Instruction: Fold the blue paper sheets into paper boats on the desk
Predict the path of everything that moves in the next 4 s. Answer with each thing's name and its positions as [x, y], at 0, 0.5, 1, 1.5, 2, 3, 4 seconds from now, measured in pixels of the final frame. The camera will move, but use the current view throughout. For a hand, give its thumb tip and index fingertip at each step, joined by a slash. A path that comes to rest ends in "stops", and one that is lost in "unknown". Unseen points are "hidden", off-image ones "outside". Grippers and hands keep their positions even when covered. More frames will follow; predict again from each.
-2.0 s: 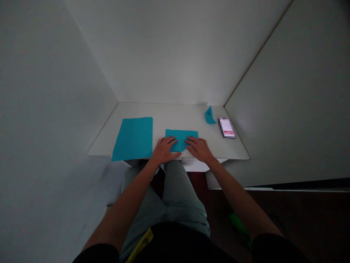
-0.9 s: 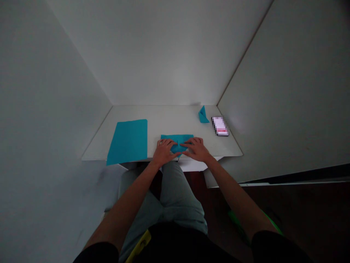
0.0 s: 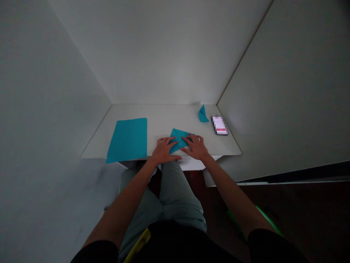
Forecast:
blue folded paper boat: [179, 140] [179, 139] [178, 142] [180, 143] [179, 151] [181, 148] [182, 152]
left hand: [180, 157]/[179, 143] [176, 148]/[176, 142] [171, 141]/[171, 142] [174, 147]/[178, 143] [167, 158]/[173, 152] [170, 149]/[172, 144] [170, 151]/[167, 143]
right hand: [181, 149]/[182, 138] [181, 149]/[183, 139] [186, 142]/[186, 138] [188, 142]/[184, 140] [189, 159]/[185, 148] [193, 150]/[189, 144] [194, 148]/[193, 141]

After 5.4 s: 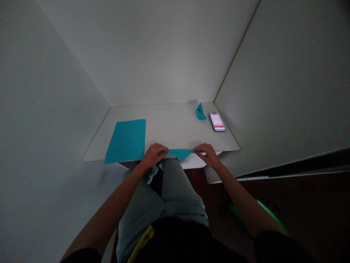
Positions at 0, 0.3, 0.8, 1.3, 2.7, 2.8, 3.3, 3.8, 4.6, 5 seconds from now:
blue folded paper boat: [180, 153] [178, 132] [176, 132] [175, 134] [175, 138] [175, 138] [175, 140] [176, 142] [176, 140] [179, 141]
left hand: [167, 152]/[168, 151] [166, 137]/[164, 136] [167, 137]/[166, 134] [168, 139]/[167, 133] [171, 144]/[167, 129] [171, 144]/[166, 129] [169, 141]/[170, 139] [169, 140]/[172, 137] [171, 139]/[172, 136] [177, 140]/[175, 137]
right hand: [195, 151]/[193, 150] [191, 133]/[193, 132] [187, 136]/[187, 132] [185, 137]/[186, 133] [184, 140]/[180, 135] [183, 141]/[179, 137] [182, 141]/[182, 139] [183, 139]/[179, 136] [184, 140]/[182, 139] [187, 136]/[184, 135]

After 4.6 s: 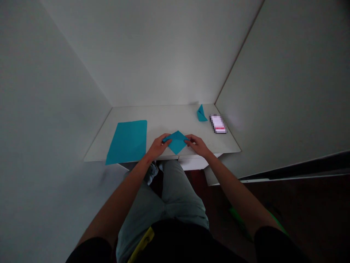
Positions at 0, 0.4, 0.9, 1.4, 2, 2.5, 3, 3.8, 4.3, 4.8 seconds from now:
blue folded paper boat: [177, 142] [180, 142] [181, 142] [181, 141] [181, 141] [181, 141] [178, 141] [180, 139] [181, 137] [180, 133]
left hand: [171, 141]/[173, 138] [177, 142]/[176, 139] [183, 146]/[180, 141] [183, 148]/[181, 137] [181, 147]/[181, 136] [181, 146]/[181, 136] [177, 144]/[178, 133] [178, 141]/[177, 137] [175, 136]/[175, 139] [175, 136]/[172, 135]
right hand: [185, 142]/[183, 141] [188, 138]/[185, 136] [179, 142]/[181, 136] [181, 141]/[178, 136] [181, 141]/[178, 138] [181, 141]/[179, 136] [182, 142]/[179, 134] [182, 141]/[183, 137] [186, 134]/[187, 138] [191, 132]/[193, 136]

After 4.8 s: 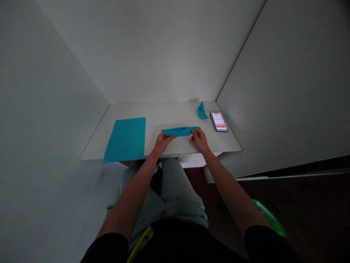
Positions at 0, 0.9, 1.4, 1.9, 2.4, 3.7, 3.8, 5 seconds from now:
blue folded paper boat: [180, 131] [178, 134] [182, 143] [193, 135] [202, 116] [199, 118] stops
blue paper sheet: [126, 140] [126, 140] [126, 140] [126, 140] [126, 140] [163, 138] [166, 137] [173, 141]
left hand: [175, 134]/[172, 133] [162, 128]/[167, 131] [167, 130]/[171, 134] [165, 130]/[170, 129] [169, 132]/[173, 133] [157, 149]/[165, 148] [159, 141]/[164, 132] [171, 153]/[168, 138]
right hand: [191, 130]/[194, 134] [191, 132]/[188, 131] [193, 152]/[192, 145] [204, 145]/[201, 145] [204, 125]/[208, 117] [172, 152]/[171, 146] [175, 144]/[178, 148] [185, 147]/[183, 145]

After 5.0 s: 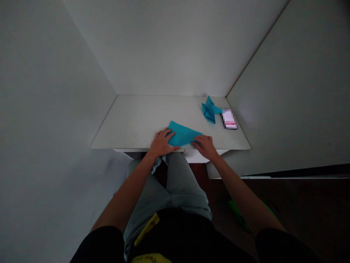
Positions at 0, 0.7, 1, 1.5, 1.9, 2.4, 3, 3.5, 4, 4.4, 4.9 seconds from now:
blue paper sheet: [182, 135] [184, 136] [184, 136] [185, 136] [184, 143] [180, 135] stops
left hand: [179, 147]/[176, 133] [174, 143]/[177, 139] [181, 138]/[177, 134] [176, 140]/[182, 136] [179, 141]/[182, 141] [175, 145]/[175, 141] [173, 148]/[175, 141] [169, 143]/[173, 140] [167, 139]/[171, 130] [166, 136]/[170, 130] [172, 139]/[172, 138]
right hand: [193, 142]/[190, 140] [190, 138]/[190, 135] [188, 139]/[189, 136] [189, 138]/[188, 134] [186, 142]/[184, 135] [184, 144]/[186, 135] [185, 144]/[187, 135] [187, 140]/[188, 135] [191, 135]/[193, 126] [193, 135]/[196, 123] [191, 138]/[189, 132]

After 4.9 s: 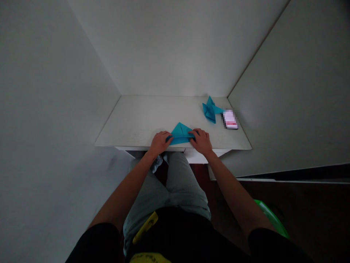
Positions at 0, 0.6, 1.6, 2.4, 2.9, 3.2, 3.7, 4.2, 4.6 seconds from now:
blue paper sheet: [181, 134] [184, 133] [184, 134] [180, 140] [183, 133] [181, 139] [183, 144] stops
left hand: [173, 138]/[173, 137] [177, 137]/[178, 127] [179, 133]/[183, 129] [168, 146]/[170, 145] [170, 129]/[168, 127] [169, 136]/[171, 133] [167, 147]/[170, 143] [170, 140]/[168, 134] [170, 140]/[167, 135]
right hand: [191, 137]/[190, 132] [194, 136]/[192, 127] [194, 136]/[193, 132] [190, 147]/[188, 144] [193, 129]/[195, 124] [195, 139]/[190, 136] [198, 147]/[193, 142] [195, 140]/[195, 133] [195, 140]/[195, 133]

